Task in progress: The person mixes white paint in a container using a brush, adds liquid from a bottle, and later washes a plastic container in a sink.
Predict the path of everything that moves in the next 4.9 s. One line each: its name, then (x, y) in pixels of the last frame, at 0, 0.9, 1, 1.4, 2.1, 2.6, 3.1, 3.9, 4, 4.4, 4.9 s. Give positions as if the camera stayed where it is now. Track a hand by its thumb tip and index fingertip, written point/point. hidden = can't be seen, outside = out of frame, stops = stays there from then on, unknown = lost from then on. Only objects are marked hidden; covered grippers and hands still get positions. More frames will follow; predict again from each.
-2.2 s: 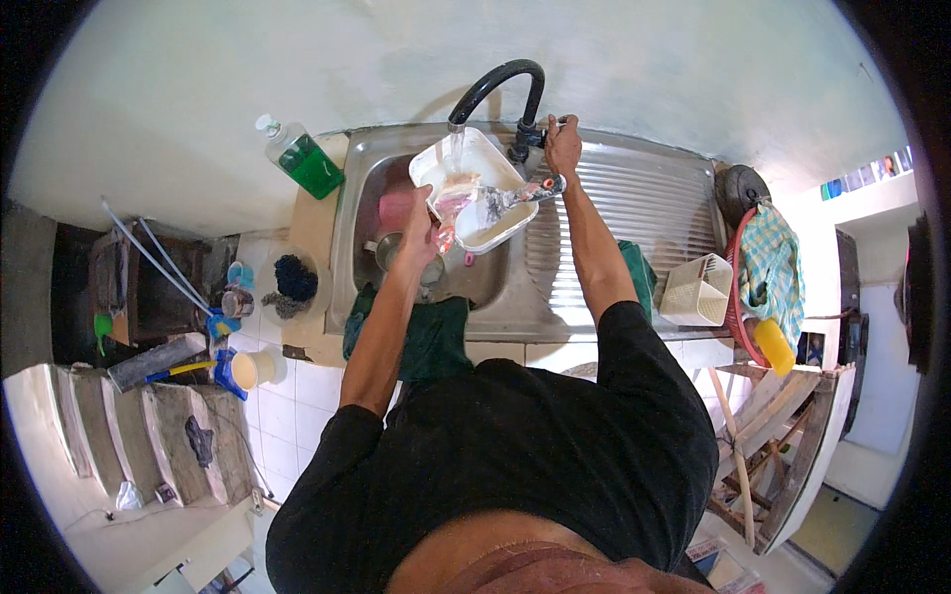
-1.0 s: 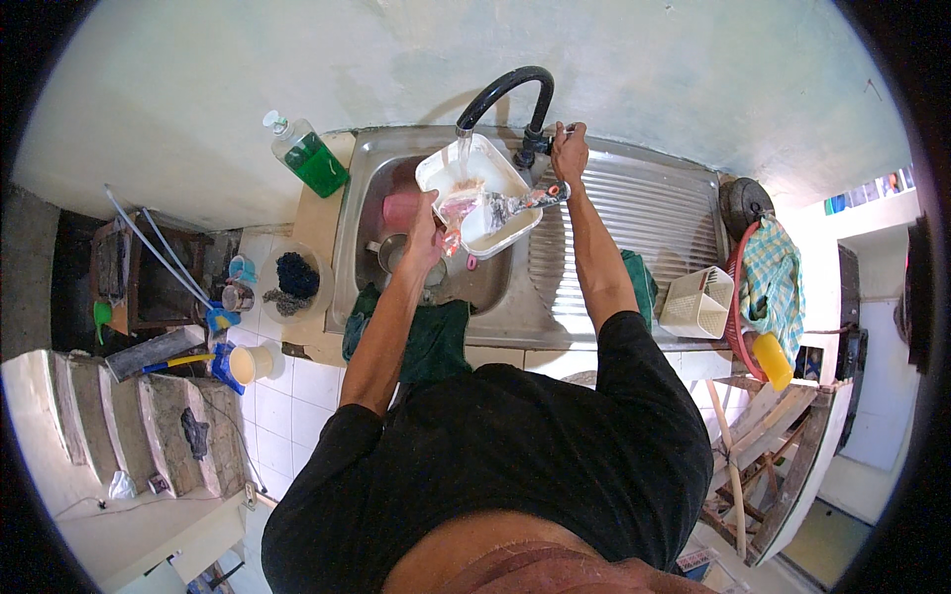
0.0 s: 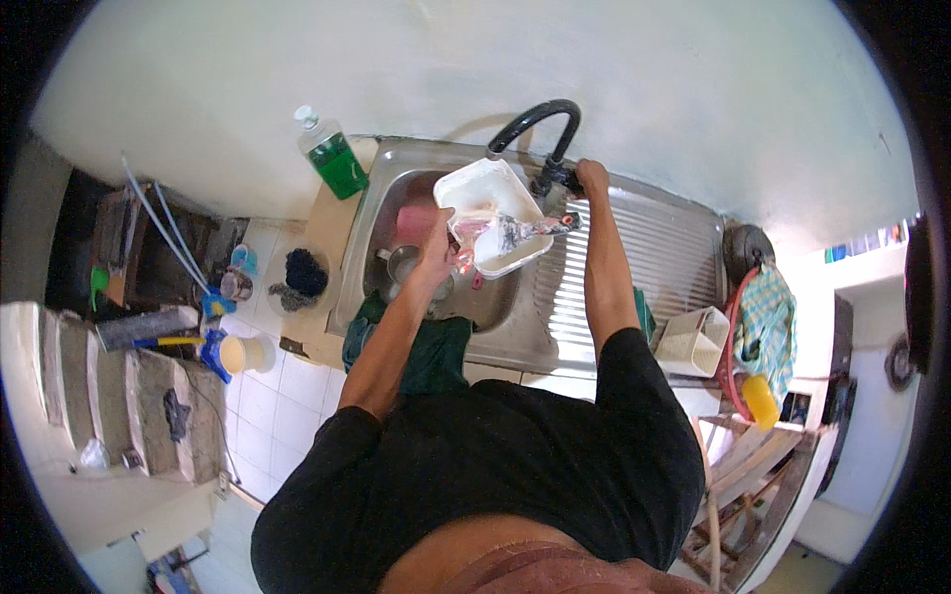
white plastic tub with brush and scraper: (493, 218) (439, 246) (421, 255) (291, 324) (176, 423) (161, 370) (183, 331) (247, 326) (255, 324) (260, 307) (266, 296)
left hand: (448, 209)/(465, 209) (394, 240)/(417, 243) (376, 250)/(403, 250) (259, 328)/(288, 317) (176, 428)/(189, 413) (162, 382)/(172, 367) (181, 340)/(194, 334) (245, 339)/(252, 334) (253, 337)/(261, 332) (259, 320)/(264, 315) (262, 305)/(266, 302)
right hand: (577, 165)/(579, 174) (600, 230)/(610, 229) (591, 234)/(605, 231) (555, 302)/(577, 285) (300, 418)/(297, 403) (238, 357)/(249, 338) (319, 413)/(340, 415) (352, 437)/(363, 439) (367, 454)/(377, 456) (384, 463)/(394, 466) (385, 466)/(395, 470)

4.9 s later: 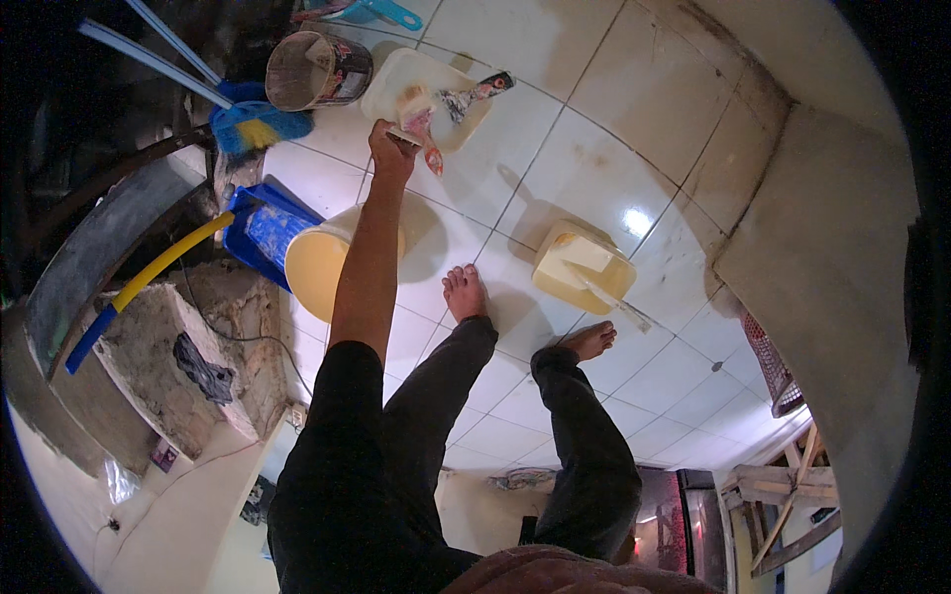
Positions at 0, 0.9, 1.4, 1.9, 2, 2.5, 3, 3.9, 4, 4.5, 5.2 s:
white plastic tub with brush and scraper: (425, 101) (422, 81) stops
yellow-handled paintbrush: (559, 242) (559, 242) (559, 242) (566, 251) (565, 255) (566, 255) (564, 255) (586, 277) (588, 279) (599, 291) (567, 262)
paint-covered stirring stick: (609, 300) (609, 300) (607, 301) (623, 306) (620, 309) (591, 322) (602, 326) (617, 353) (622, 357) (634, 369) (626, 354)
left hand: (389, 118)/(401, 110) (422, 226)/(432, 219) (557, 244)/(554, 209) (565, 241)/(550, 226) (566, 243)/(552, 228) (564, 251)/(553, 235) (565, 250)/(552, 234) (567, 279)/(556, 267) (570, 286)/(559, 277) (594, 294)/(581, 282) (567, 257)/(557, 242)
right hand: (633, 464)/(636, 463) (650, 445)/(668, 434) (612, 314)/(628, 293) (636, 305)/(646, 293) (630, 305)/(640, 293) (613, 317)/(621, 304) (622, 327)/(630, 317) (631, 344)/(638, 340) (635, 347)/(642, 342) (647, 361)/(658, 353) (636, 343)/(645, 335)

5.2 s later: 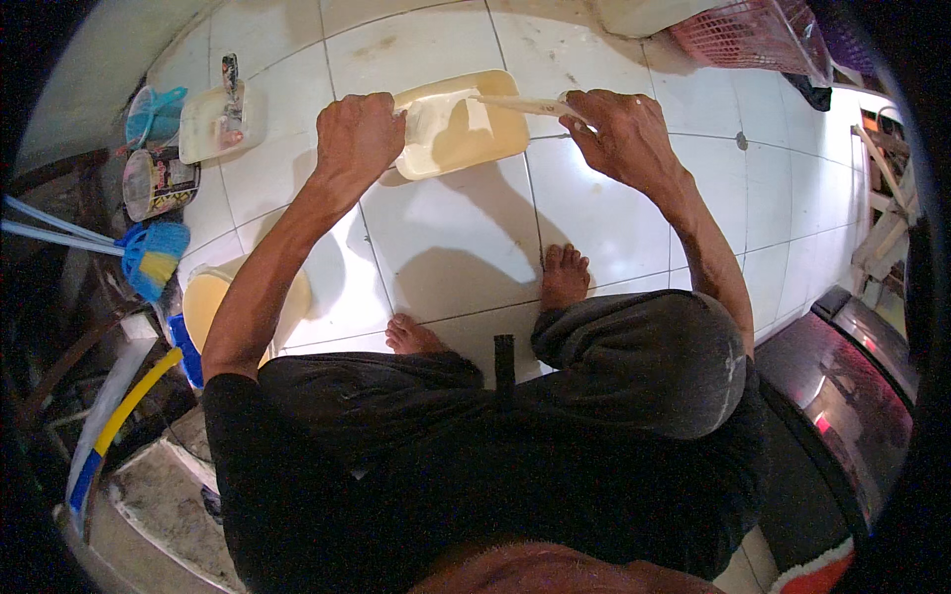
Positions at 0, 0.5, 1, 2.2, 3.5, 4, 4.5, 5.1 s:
yellow-handled paintbrush: (412, 125) (443, 123) hidden (426, 131) hidden hidden (462, 103) (496, 97)
paint-covered stirring stick: (532, 105) (527, 101) (551, 102) (500, 149) (469, 96) (458, 67) (409, 113) (370, 106)
left hand: (403, 118)/(384, 118) (441, 131)/(417, 137) (491, 113)/(475, 112) (423, 126)/(403, 130) (463, 46)/(454, 83) (466, 63)/(441, 93) (400, 99)/(384, 106) (375, 99)/(348, 106)
right hand: (573, 121)/(572, 102) (567, 123)/(570, 114) (592, 113)/(586, 95) (548, 153)/(550, 148) (474, 87)/(474, 64) (459, 96)/(460, 73) (464, 111)/(458, 100) (494, 109)/(499, 92)

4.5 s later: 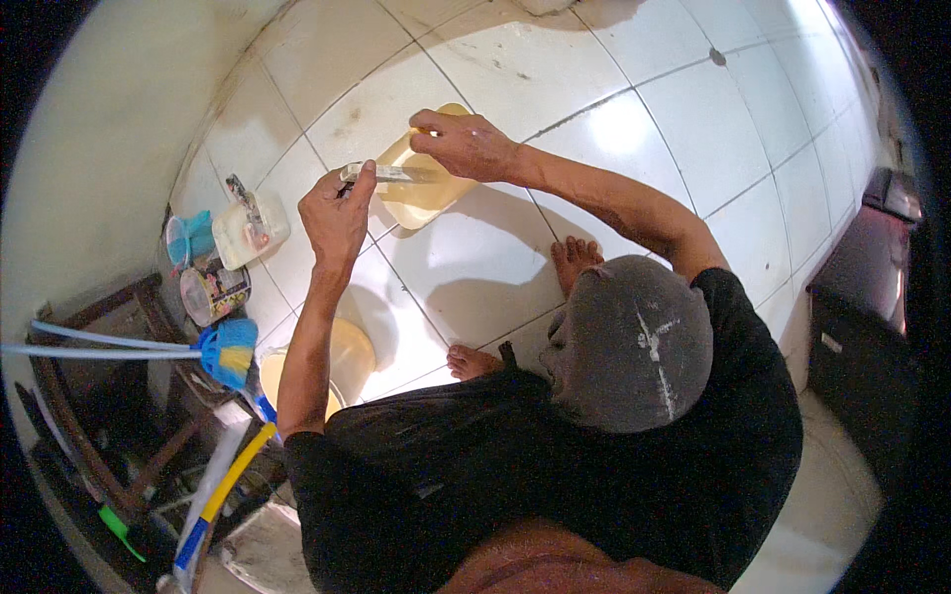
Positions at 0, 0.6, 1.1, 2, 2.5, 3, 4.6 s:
yellow-handled paintbrush: (426, 146) (451, 128) (445, 160) (442, 160) (453, 129) (439, 191) (468, 154)
paint-covered stirring stick: (383, 174) (349, 181) (344, 178) (346, 181) (346, 179) (347, 181) (353, 183)
left hand: (369, 166)/(362, 175) (348, 174)/(334, 186) stops
right hand: (432, 152)/(420, 145) (454, 139)/(453, 122) (450, 169)/(451, 155) (445, 164)/(443, 152) (458, 139)/(457, 124) (446, 196)/(446, 183) (466, 162)/(478, 150)

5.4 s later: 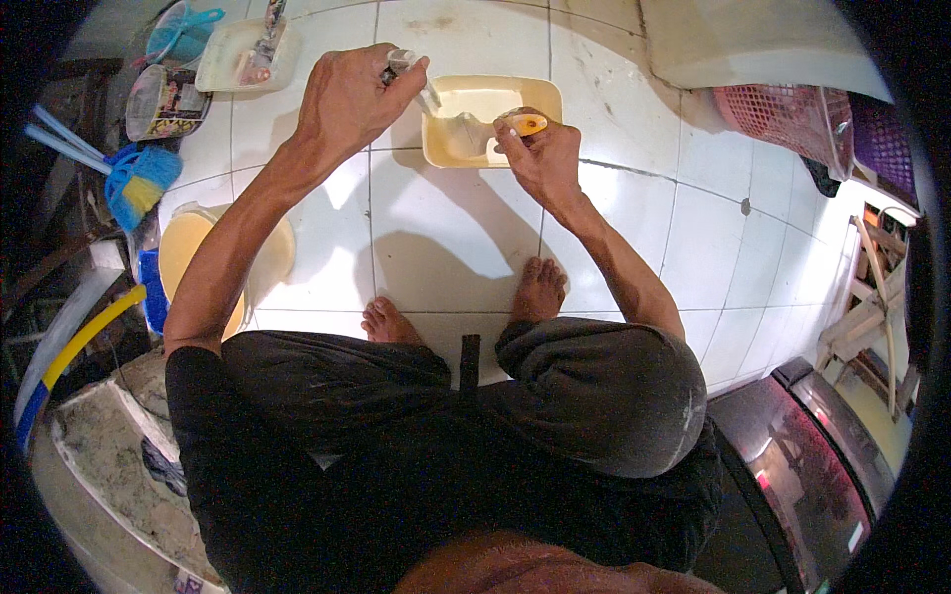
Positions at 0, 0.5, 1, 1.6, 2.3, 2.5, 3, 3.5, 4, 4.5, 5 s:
yellow-handled paintbrush: (499, 129) (525, 113) (546, 104) (486, 140) (519, 109) (543, 104) (518, 126) (521, 117) (524, 125) (539, 138) (538, 136)
paint-covered stirring stick: (418, 82) (422, 81) (425, 78) (428, 79) (422, 79) (421, 76) (430, 82) (470, 93) (464, 87) (463, 86) (439, 86)
left hand: (424, 69)/(394, 76) (428, 69)/(398, 76) (431, 65)/(400, 74) (430, 65)/(400, 73) (426, 66)/(393, 77) (426, 64)/(393, 76) (435, 65)/(403, 75) (481, 84)/(447, 85) (476, 72)/(444, 76) (472, 69)/(438, 75) (445, 61)/(411, 74)
right hand: (500, 126)/(501, 130) (519, 116)/(527, 113) (543, 113)/(550, 106) (487, 149)/(495, 143) (515, 117)/(521, 107) (538, 114)/(545, 102) (517, 129)/(523, 127) (520, 113)/(521, 118) (520, 125)/(522, 121) (544, 146)/(547, 135) (556, 151)/(559, 135)

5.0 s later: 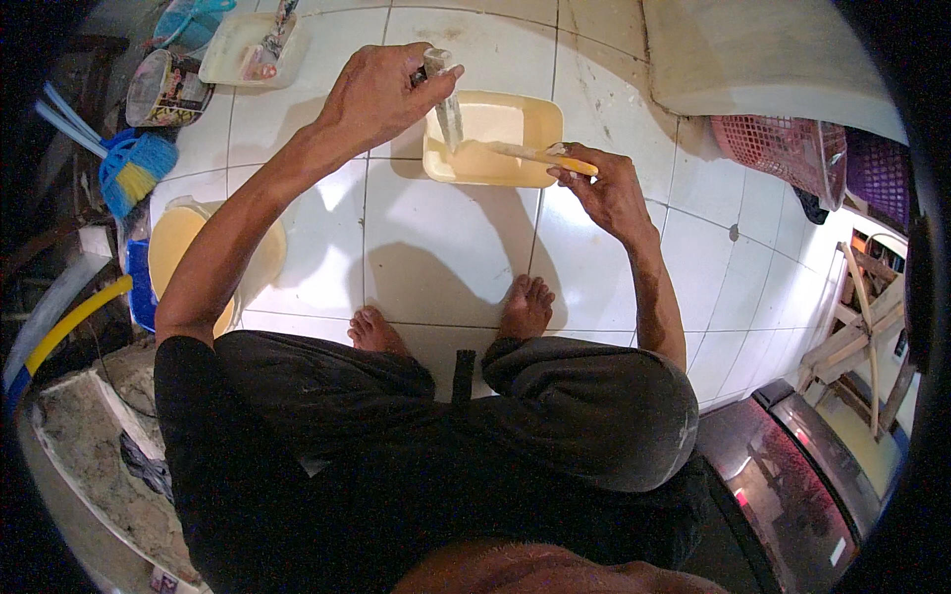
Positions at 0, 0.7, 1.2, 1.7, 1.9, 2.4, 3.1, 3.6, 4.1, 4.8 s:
yellow-handled paintbrush: (538, 156) (542, 147) (530, 166) (578, 153) (581, 139) (549, 140) (534, 150) (497, 147) (495, 123) (506, 164)
paint-covered stirring stick: (446, 99) (469, 116) (461, 104) (451, 97) (447, 94) (437, 87) (428, 81) (435, 85) (434, 91) (431, 103)
left hand: (455, 75)/(419, 85) (478, 106)/(454, 105) (475, 93)/(444, 87) (471, 65)/(429, 64) (466, 62)/(422, 65) (438, 61)/(404, 67) (426, 62)/(404, 63) (434, 63)/(409, 67) (432, 68)/(408, 68) (417, 66)/(403, 70)
right hand: (555, 171)/(559, 156) (540, 154)/(540, 147) (539, 173)/(540, 166) (578, 144)/(574, 140) (580, 126)/(576, 126) (549, 149)/(559, 144) (532, 157)/(542, 152) (491, 147)/(501, 146) (498, 134)/(501, 120) (520, 177)/(519, 159)

